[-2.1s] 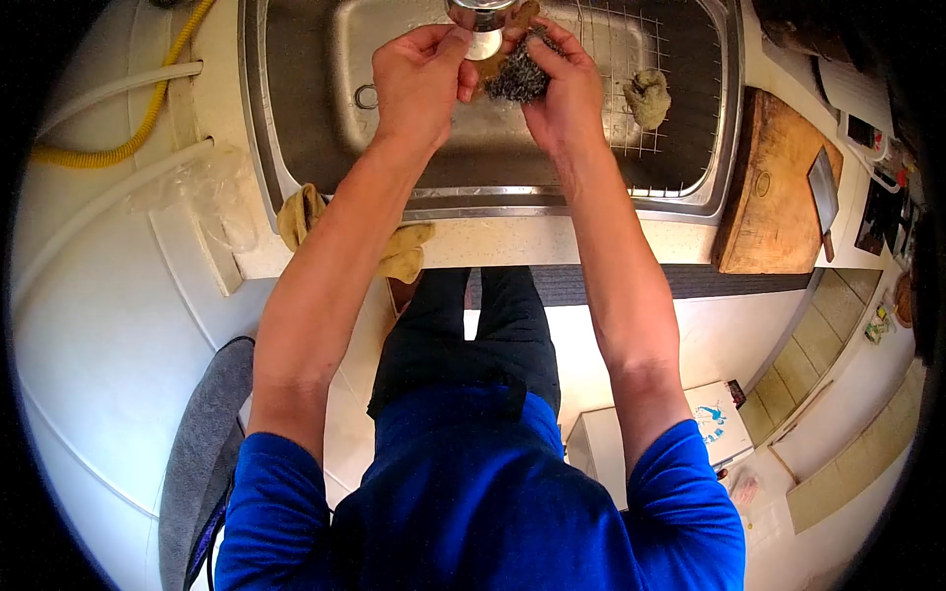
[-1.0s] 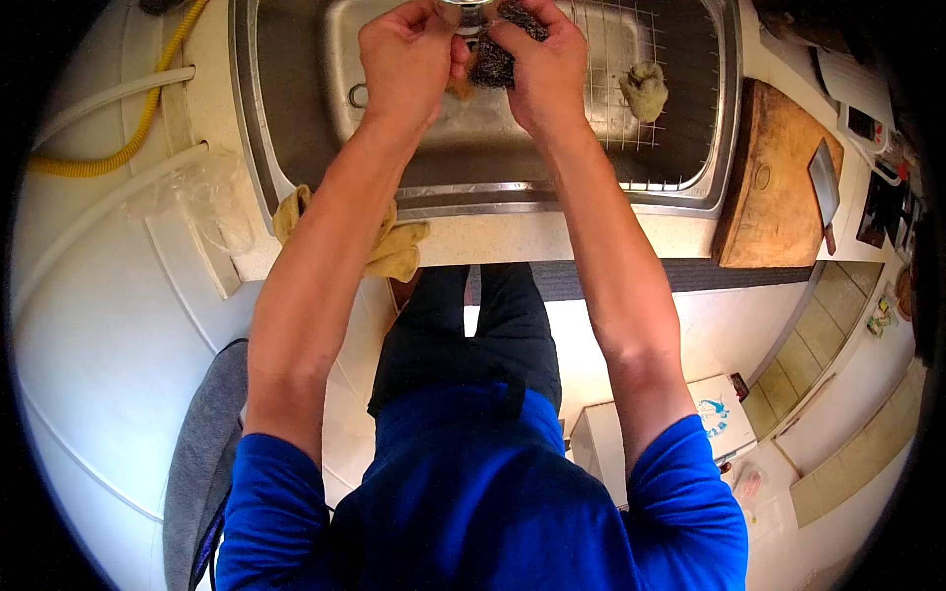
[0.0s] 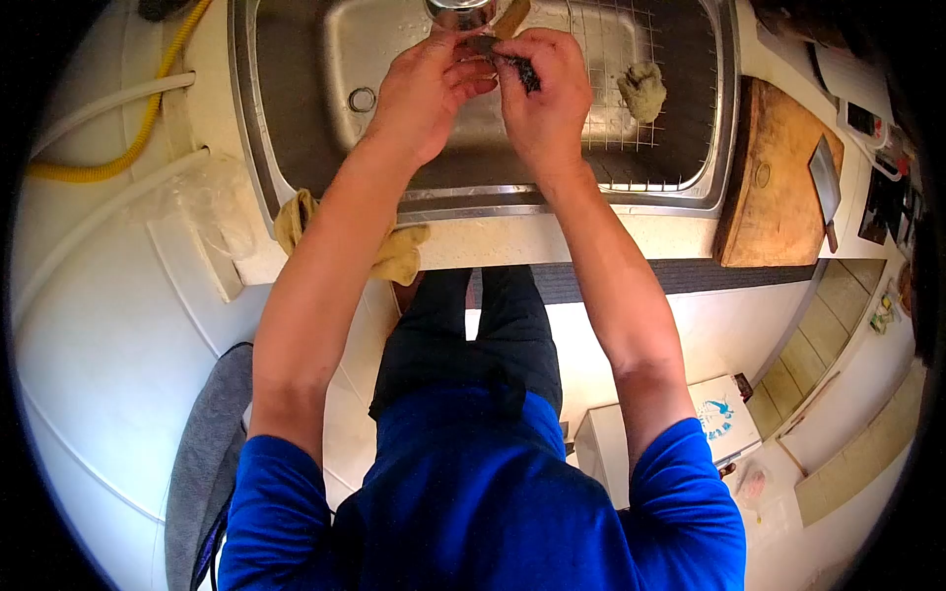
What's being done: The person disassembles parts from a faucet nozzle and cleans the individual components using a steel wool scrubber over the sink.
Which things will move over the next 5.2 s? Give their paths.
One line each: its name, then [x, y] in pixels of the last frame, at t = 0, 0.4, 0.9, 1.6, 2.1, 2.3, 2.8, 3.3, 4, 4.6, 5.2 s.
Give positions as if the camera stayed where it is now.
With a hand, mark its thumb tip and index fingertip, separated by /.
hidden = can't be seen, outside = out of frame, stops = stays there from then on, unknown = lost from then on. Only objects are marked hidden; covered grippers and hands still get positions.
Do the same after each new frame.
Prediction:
steel wool scrubber: [525, 71] [545, 78] [509, 51] [500, 42] [491, 45] [506, 36] [501, 30] [498, 33] [499, 51] [505, 47] [490, 46]
small white plastic disc: [482, 47] [473, 49] [470, 50] [465, 48] [467, 47] [467, 47] [463, 43] [460, 44] [460, 51] [469, 48] [468, 48]
left hand: [462, 35]/[481, 34] [456, 45]/[465, 31] [472, 37]/[481, 32] [451, 33]/[465, 30] [402, 16]/[454, 15] [405, 24]/[458, 28] [401, 20]/[456, 25] [399, 27]/[451, 28] [451, 50]/[456, 43] [463, 41]/[462, 36] [455, 36]/[458, 31]
right hand: [506, 64]/[508, 47] [518, 72]/[543, 46] [487, 57]/[500, 32] [470, 41]/[471, 17] [467, 32]/[475, 14] [468, 29]/[483, 8] [467, 20]/[475, 2] [456, 30]/[460, 8] [480, 34]/[483, 19] [486, 36]/[494, 14] [470, 34]/[474, 23]

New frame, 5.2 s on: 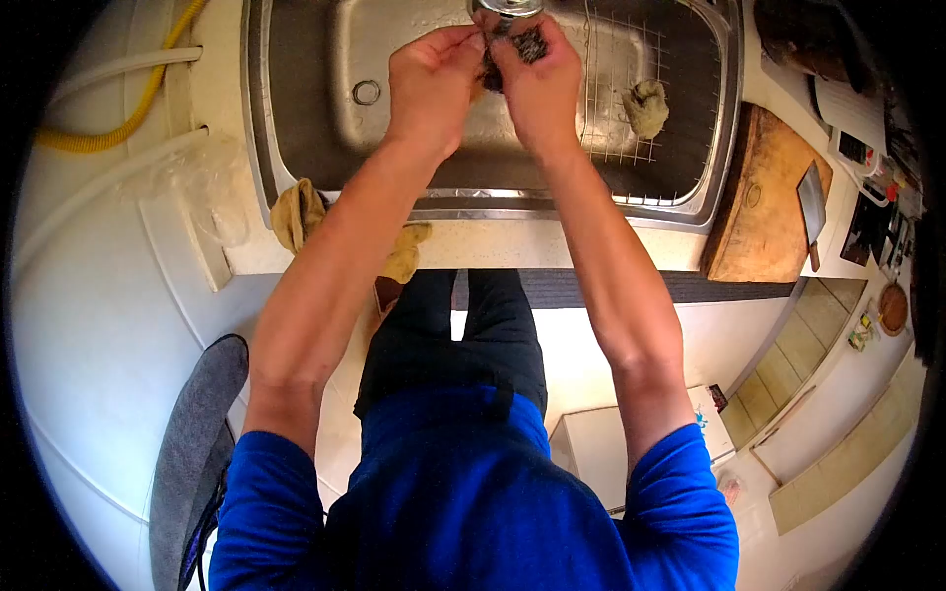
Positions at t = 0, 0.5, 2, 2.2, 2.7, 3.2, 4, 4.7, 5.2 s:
steel wool scrubber: [514, 53] [548, 69] [535, 47] [537, 35] [549, 52] [533, 53] [550, 34] [528, 41] [511, 64]
small white plastic disc: [493, 52] [492, 53] hidden hidden [470, 36] [489, 57] [501, 44] [488, 40] hidden
left hand: [483, 39]/[485, 34] [476, 40]/[478, 37] [497, 42]/[503, 33] [493, 40]/[497, 32] [453, 44]/[446, 26] [490, 41]/[488, 38] [489, 43]/[486, 44] [480, 30]/[474, 31] [479, 40]/[480, 44]
right hand: [497, 39]/[501, 29] [575, 43]/[556, 33] [513, 45]/[511, 26] [507, 15]/outside [527, 44]/[535, 30] [498, 61]/[511, 35] [513, 26]/[528, 4] [498, 33]/[508, 16] [498, 52]/[507, 26]

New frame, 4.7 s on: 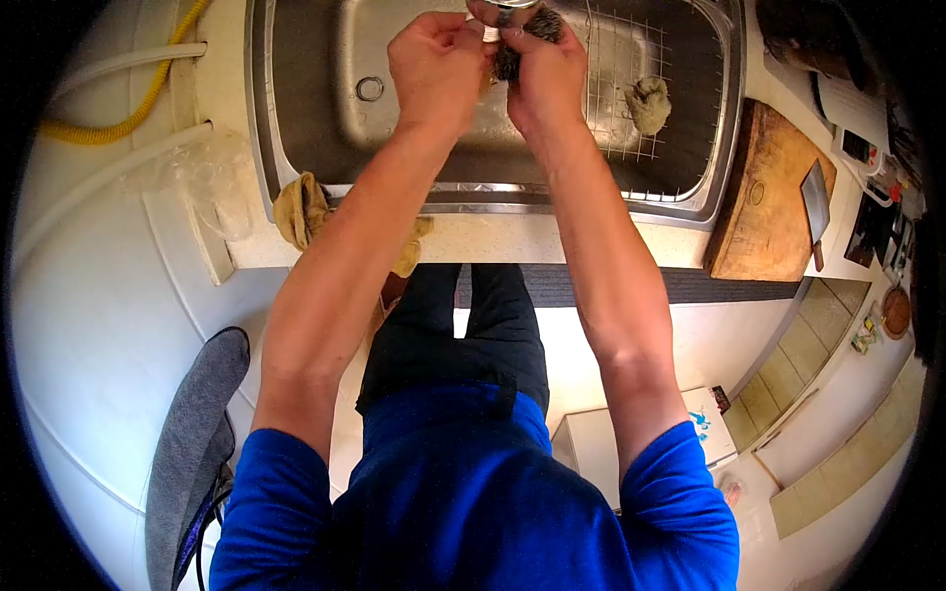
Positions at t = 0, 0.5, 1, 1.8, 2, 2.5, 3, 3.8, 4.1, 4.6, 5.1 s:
steel wool scrubber: [529, 35] [512, 57] [514, 55] [529, 35] [543, 62] [520, 85] [519, 104] [488, 109] [488, 109] hidden hidden
small white plastic disc: [489, 34] hidden hidden [499, 40] [483, 42] [496, 41] [509, 39] [509, 42] [488, 63] [466, 87] hidden
left hand: [481, 24]/[476, 25] [480, 34]/[481, 38] [483, 30]/[492, 46] [497, 33]/[499, 38] [474, 39]/[480, 44] [507, 30]/[502, 22] [500, 26]/[508, 27] [493, 15]/[496, 32] [389, 43]/[393, 38] [380, 100]/[360, 77] [387, 93]/[375, 77]
right hand: [499, 28]/[509, 11] [499, 45]/[508, 20] [503, 34]/[505, 19] [512, 17]/outside [529, 39]/[535, 30] [500, 85]/[507, 77] [498, 96]/[504, 88] [525, 41]/[520, 24] [511, 34]/[500, 27] [468, 90]/[467, 93] [494, 93]/[497, 86]

